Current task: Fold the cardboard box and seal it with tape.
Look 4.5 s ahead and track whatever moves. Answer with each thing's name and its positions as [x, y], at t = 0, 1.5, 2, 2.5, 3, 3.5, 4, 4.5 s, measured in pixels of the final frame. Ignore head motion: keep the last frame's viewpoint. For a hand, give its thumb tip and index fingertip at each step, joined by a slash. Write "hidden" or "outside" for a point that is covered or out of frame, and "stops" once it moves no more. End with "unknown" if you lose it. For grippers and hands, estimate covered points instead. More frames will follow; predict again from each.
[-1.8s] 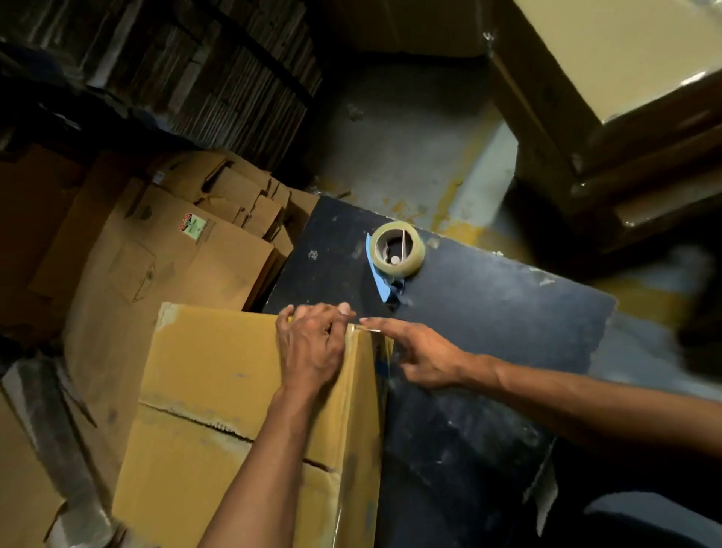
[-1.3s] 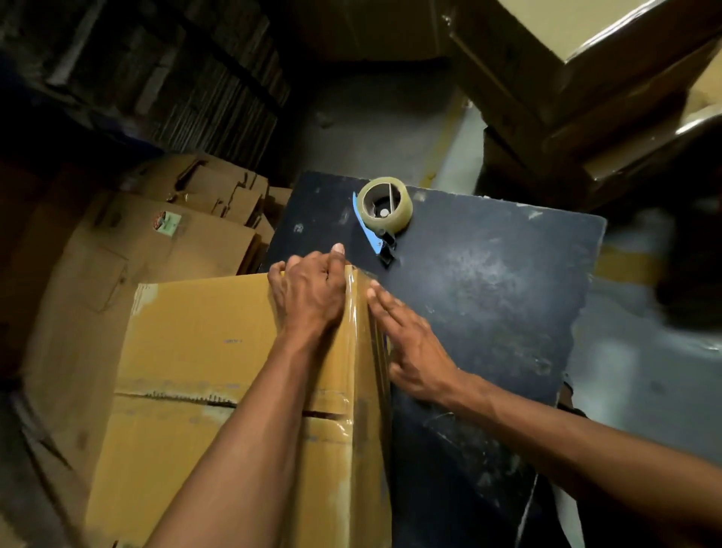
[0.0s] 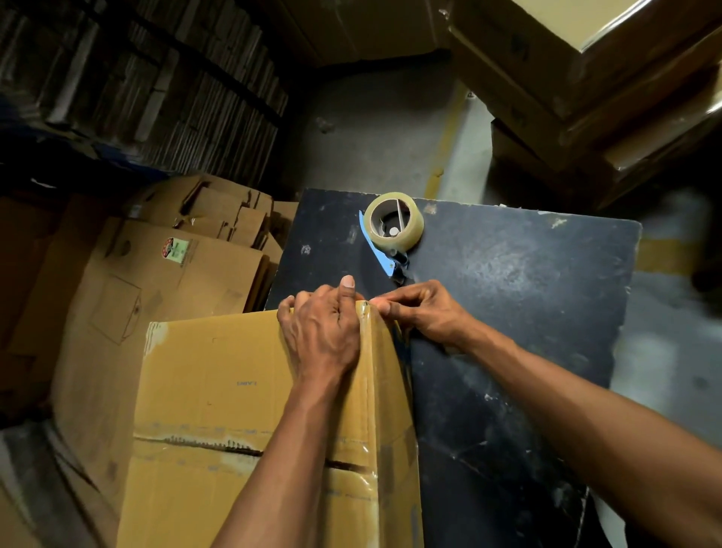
yellow-brown cardboard box: [271, 441] [246, 495] [244, 494] [247, 495] [247, 490] [241, 496] [240, 493] [233, 497]
left hand: [343, 278]/[351, 307] outside outside outside outside outside outside outside/[335, 518]
right hand: [379, 306]/[374, 304] [376, 518]/[334, 386] outside/[307, 519] outside outside outside outside [384, 483]/[335, 424]

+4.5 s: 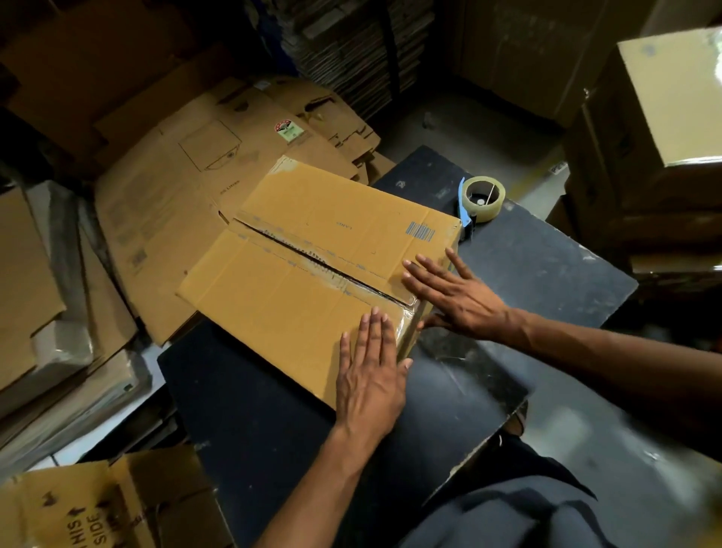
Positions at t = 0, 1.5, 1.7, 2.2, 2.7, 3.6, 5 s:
yellow-brown cardboard box: [325, 271] [291, 319] [288, 312] [280, 291] [297, 313] [328, 287] [337, 285]
blue tape dispenser with tape roll: [479, 203] [479, 203] [479, 203] [479, 203] [479, 203] [479, 203] [550, 257]
left hand: [403, 357]/[380, 318] [358, 339]/[335, 335] [392, 312]/[345, 309] [295, 386]/[290, 334] [347, 342]/[308, 350] [434, 295]/[380, 277] [514, 260]/[514, 279]
right hand: [417, 318]/[406, 271] [369, 256]/[362, 249] [347, 211]/[349, 177] [368, 269]/[404, 250] [352, 230]/[357, 222] [443, 234]/[449, 227] [564, 251]/[543, 230]

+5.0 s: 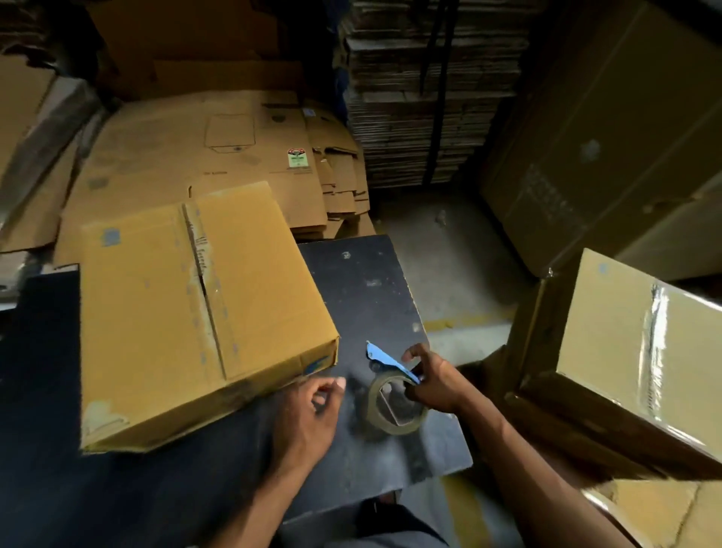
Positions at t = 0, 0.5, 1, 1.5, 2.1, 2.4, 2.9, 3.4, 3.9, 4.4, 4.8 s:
yellow-brown cardboard box: [203, 316] [203, 316] [203, 316] [203, 316] [203, 316] [203, 316] [203, 316] [153, 319] [140, 323] [140, 323] [159, 318]
blue tape dispenser with tape roll: [395, 392] [283, 410] [120, 422] [195, 392] [178, 393] [172, 397] [166, 401] [164, 402] stops
left hand: [342, 376]/[338, 393] [213, 390]/[240, 400] [72, 442]/[79, 429] [47, 446]/[56, 442] [71, 458]/[68, 449] [92, 447]/[97, 444] [96, 444]/[103, 441] outside/[65, 426] outside/[3, 442] outside/[65, 443] [21, 482]/[107, 446]
right hand: [410, 394]/[407, 364] [288, 434]/[284, 387] [130, 444]/[101, 392] [199, 402]/[168, 362] [181, 393]/[145, 356] [176, 394]/[140, 364] [169, 395]/[144, 373] [167, 402]/[140, 374] [166, 394]/[139, 370] [161, 401]/[133, 371] [159, 406]/[134, 374]

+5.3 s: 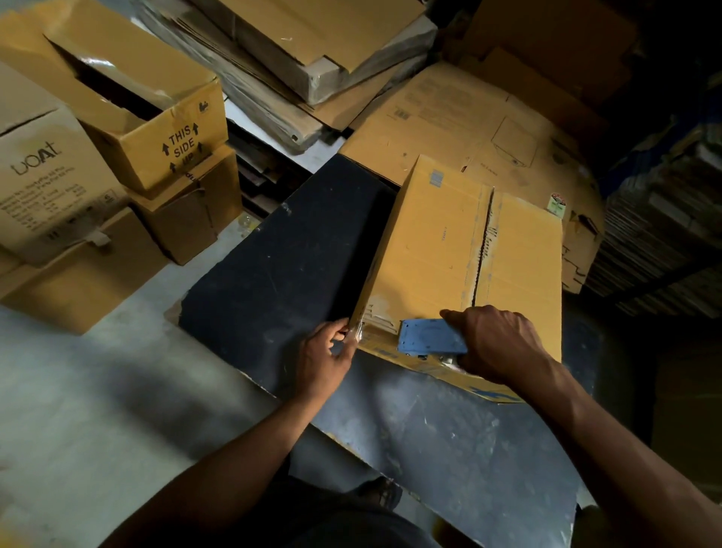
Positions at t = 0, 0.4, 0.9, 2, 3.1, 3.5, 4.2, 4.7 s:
yellow-brown cardboard box: [468, 277] [461, 277] [461, 277] [485, 285] [501, 291] [517, 296] [517, 303] [523, 303]
blue tape dispenser with tape roll: [433, 339] [432, 339] [430, 339] [452, 350] [526, 385] [542, 389] [592, 411] [626, 427]
left hand: [357, 337]/[349, 321] [331, 327]/[342, 321] [331, 354]/[337, 316] [369, 330]/[395, 319] [482, 432]/[467, 359] [469, 408]/[452, 342] [476, 405]/[462, 349] [492, 419]/[471, 352]
right hand: [452, 349]/[442, 311] [442, 350]/[439, 310] [438, 351]/[433, 308] [466, 363]/[431, 321] [533, 387]/[495, 355] [539, 389]/[502, 361] [576, 404]/[550, 376] [614, 427]/[579, 391]

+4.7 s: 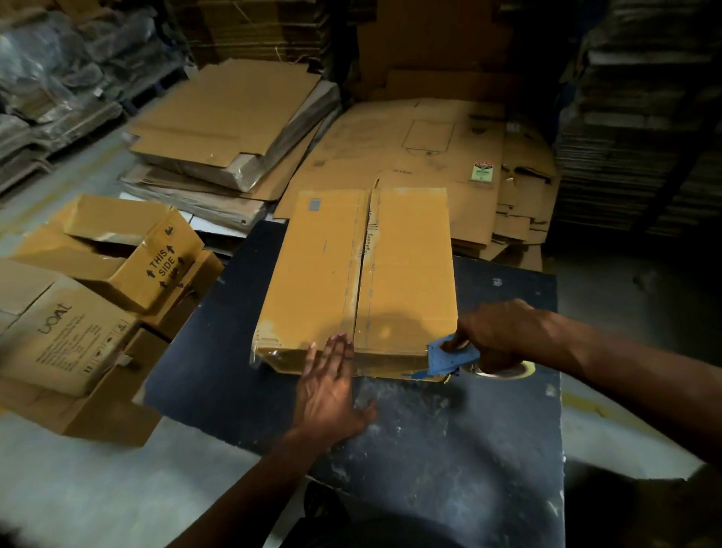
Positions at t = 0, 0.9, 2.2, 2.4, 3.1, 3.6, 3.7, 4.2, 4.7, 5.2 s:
yellow-brown cardboard box: [363, 280] [367, 284] [452, 286] [458, 288] [408, 287] [406, 289] [407, 291] [387, 304] [377, 305] [372, 303]
blue tape dispenser with tape roll: [468, 357] [538, 357] [535, 421] [533, 418] [539, 413] stops
left hand: [378, 396]/[347, 341] [431, 406]/[415, 350] [474, 387]/[460, 361] [497, 353]/[488, 330] [469, 320]/[469, 309] stops
right hand: [471, 363]/[443, 340] [541, 365]/[505, 336] [548, 413]/[517, 397] [546, 406]/[524, 395] [444, 401]/[459, 352] [452, 413]/[462, 363] [453, 417]/[468, 364] [400, 386]/[457, 369] [412, 380]/[468, 373] [466, 367]/[474, 359]

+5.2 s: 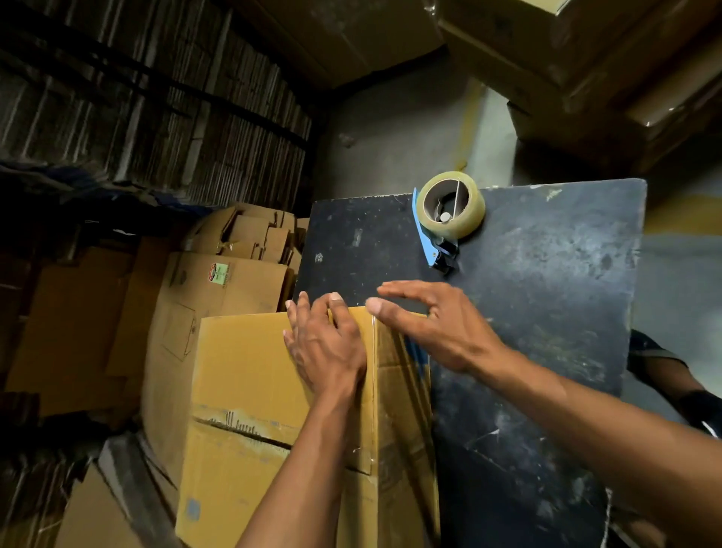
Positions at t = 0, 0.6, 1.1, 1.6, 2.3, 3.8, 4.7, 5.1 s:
yellow-brown cardboard box: [305, 435] [310, 437] [305, 435] [296, 422] [271, 395] [274, 431] [268, 434] [266, 439]
left hand: [332, 300]/[332, 294] [331, 298]/[336, 300] [332, 296]/[337, 302] [290, 271]/[297, 277] [393, 478]/[326, 415] [406, 492]/[325, 417] [410, 488]/[324, 421] [413, 486]/[325, 417]
right hand: [372, 303]/[374, 289] [387, 317]/[374, 300] [379, 322]/[372, 306] [429, 382]/[390, 344] [454, 493]/[408, 404] [428, 519]/[396, 444] [378, 458]/[391, 450] [377, 480]/[383, 412]

